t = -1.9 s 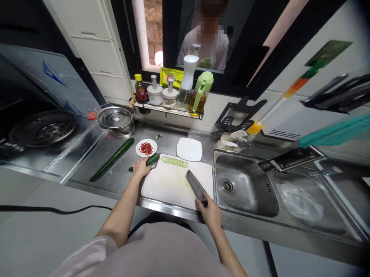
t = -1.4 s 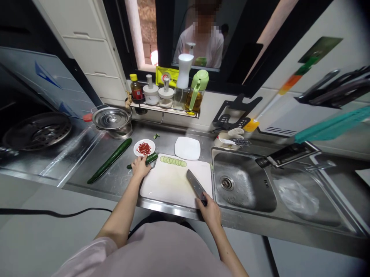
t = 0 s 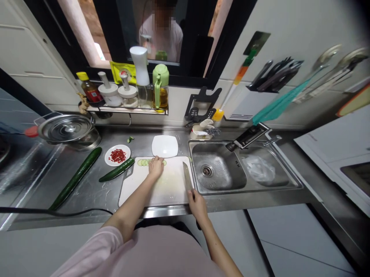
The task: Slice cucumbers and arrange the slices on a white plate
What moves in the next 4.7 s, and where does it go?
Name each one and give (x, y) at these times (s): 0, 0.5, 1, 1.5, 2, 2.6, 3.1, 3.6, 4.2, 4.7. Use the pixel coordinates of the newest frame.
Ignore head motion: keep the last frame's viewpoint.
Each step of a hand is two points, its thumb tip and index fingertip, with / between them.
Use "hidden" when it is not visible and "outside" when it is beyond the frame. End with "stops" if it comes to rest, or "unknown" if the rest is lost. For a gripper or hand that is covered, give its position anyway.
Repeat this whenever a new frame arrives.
kitchen knife: (188, 180) (180, 182) (167, 189) (165, 190) (165, 190) (163, 189) (163, 190) (165, 191) (174, 194) (175, 188)
cucumber slice: (164, 162) (158, 178) (154, 179) (154, 179) (154, 179) (154, 179) (153, 179) (154, 179) (154, 179) (141, 170)
left hand: (162, 163)/(164, 160) (156, 175)/(156, 173) (148, 176)/(151, 175) (149, 176)/(151, 175) (149, 176)/(151, 175) (150, 176)/(151, 175) (150, 176)/(151, 175) (149, 177)/(150, 175) (150, 177)/(152, 177) (136, 170)/(139, 169)
right hand: (190, 191)/(188, 193) (185, 193)/(185, 194) (175, 197)/(175, 196) (174, 198)/(173, 198) (174, 200)/(172, 198) (172, 198)/(170, 196) (172, 198)/(169, 195) (174, 201)/(172, 198) (181, 204)/(180, 202) (182, 197)/(181, 196)

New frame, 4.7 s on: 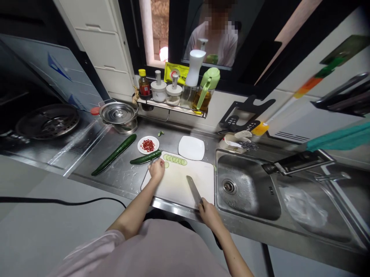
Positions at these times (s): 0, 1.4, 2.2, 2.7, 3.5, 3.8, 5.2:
kitchen knife: (195, 193) (203, 197) (195, 192) (187, 192) (186, 190) (185, 190) (188, 195)
cucumber slice: (184, 162) (185, 162) (179, 176) stops
left hand: (162, 163)/(164, 163) (184, 163)/(183, 160) (177, 174)/(177, 173) (172, 173)/(174, 173) (172, 173)/(174, 173) (172, 173)/(174, 173) (174, 174)/(174, 174)
right hand: (200, 204)/(199, 203) (208, 208)/(206, 208) (202, 206)/(200, 205) (194, 205)/(193, 205) (194, 203)/(192, 201) (194, 202)/(191, 200) (198, 210)/(195, 207)

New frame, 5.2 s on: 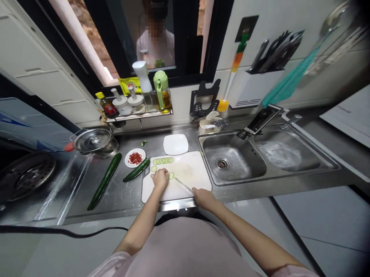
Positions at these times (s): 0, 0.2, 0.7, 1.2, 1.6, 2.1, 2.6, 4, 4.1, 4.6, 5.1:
kitchen knife: (185, 186) (189, 187) (192, 181) (191, 180) (190, 179) (190, 179) hidden (191, 178) (189, 178) (181, 180) (181, 181)
cucumber slice: (171, 175) (171, 175) (172, 175) (172, 176) (160, 172) (155, 169) stops
cucumber slice: (171, 160) (171, 160) (171, 160) (171, 160) (171, 160) (171, 160) (171, 160) (171, 171) (171, 172) stops
left hand: (167, 173)/(167, 174) (167, 174)/(168, 174) (167, 174)/(169, 174) (168, 175)/(170, 174) (158, 172)/(158, 172) (151, 170)/(151, 168) (152, 169)/(153, 168) unknown
right hand: (197, 195)/(195, 194) (198, 195)/(197, 195) (199, 189)/(198, 188) (198, 186)/(197, 186) stops

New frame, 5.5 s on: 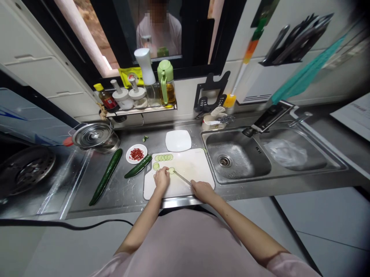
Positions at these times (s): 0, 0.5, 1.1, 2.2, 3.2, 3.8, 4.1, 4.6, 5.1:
kitchen knife: (184, 178) (183, 178) (181, 177) (180, 176) (180, 176) (193, 180) (194, 178) stops
cucumber slice: (172, 170) (172, 170) (172, 170) (172, 171) (172, 171) (173, 171) (169, 171) (157, 167) (156, 167)
left hand: (166, 172)/(168, 170) (167, 172)/(169, 168) (167, 172)/(169, 168) (166, 172)/(169, 168) (166, 172)/(169, 168) (169, 171)/(170, 169) (165, 171)/(166, 170) (153, 169)/(154, 167) (153, 169)/(154, 167)
right hand: (195, 187)/(193, 186) (195, 187)/(192, 186) (194, 185)/(190, 184) (192, 184)/(187, 182) (193, 186)/(189, 183) (200, 189)/(201, 189) (201, 187)/(201, 187) (199, 184)/(200, 186) (199, 183)/(199, 185)

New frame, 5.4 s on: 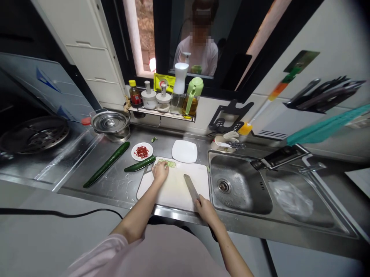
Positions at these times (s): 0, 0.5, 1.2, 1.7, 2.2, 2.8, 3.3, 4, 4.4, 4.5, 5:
kitchen knife: (192, 189) (196, 192) (188, 191) (185, 192) (185, 192) (184, 191) (182, 189) (183, 192) (185, 193) (186, 193) (183, 190)
cucumber slice: (173, 165) (173, 165) (175, 180) stops
left hand: (166, 166)/(167, 164) (171, 164)/(173, 163) (172, 179)/(172, 178) (170, 177)/(172, 178) (170, 177)/(172, 177) (170, 177)/(172, 177) (170, 177)/(172, 178) (171, 179)/(171, 177) (171, 180)/(173, 179) stops

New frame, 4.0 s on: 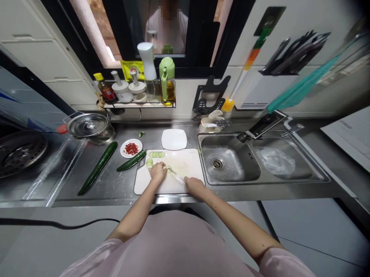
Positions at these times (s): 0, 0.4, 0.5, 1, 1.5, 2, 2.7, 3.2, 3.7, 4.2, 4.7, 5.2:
kitchen knife: (178, 177) (180, 178) (180, 178) (178, 176) (177, 177) (182, 179) (181, 176) (182, 176) (189, 176) (189, 176) (183, 180) (182, 181)
cucumber slice: (169, 169) (170, 169) (170, 169) (170, 170) (170, 170) (165, 170) (149, 166) stops
cucumber slice: (162, 155) (162, 155) (162, 155) (162, 155) (162, 155) (162, 155) (162, 155) (162, 155) (162, 155) (163, 155) (169, 170) (169, 170)
left hand: (165, 168)/(165, 166) (165, 169)/(167, 168) (165, 169)/(167, 168) (166, 169)/(168, 168) (166, 169)/(167, 167) (161, 170)/(163, 168) (145, 167)/(146, 165) (147, 166)/(147, 163) (161, 154)/(161, 151) (161, 154)/(162, 155) (165, 167)/(167, 166) (163, 167)/(166, 166)
right hand: (190, 184)/(187, 183) (192, 187)/(189, 185) (191, 186)/(189, 185) (189, 184)/(187, 184) (188, 184)/(186, 183) (188, 186)/(189, 187) (187, 183)/(189, 185) (188, 182)/(190, 184) (195, 184)/(195, 186) (195, 184)/(195, 185) (190, 186)/(191, 186) (188, 187)/(189, 188)

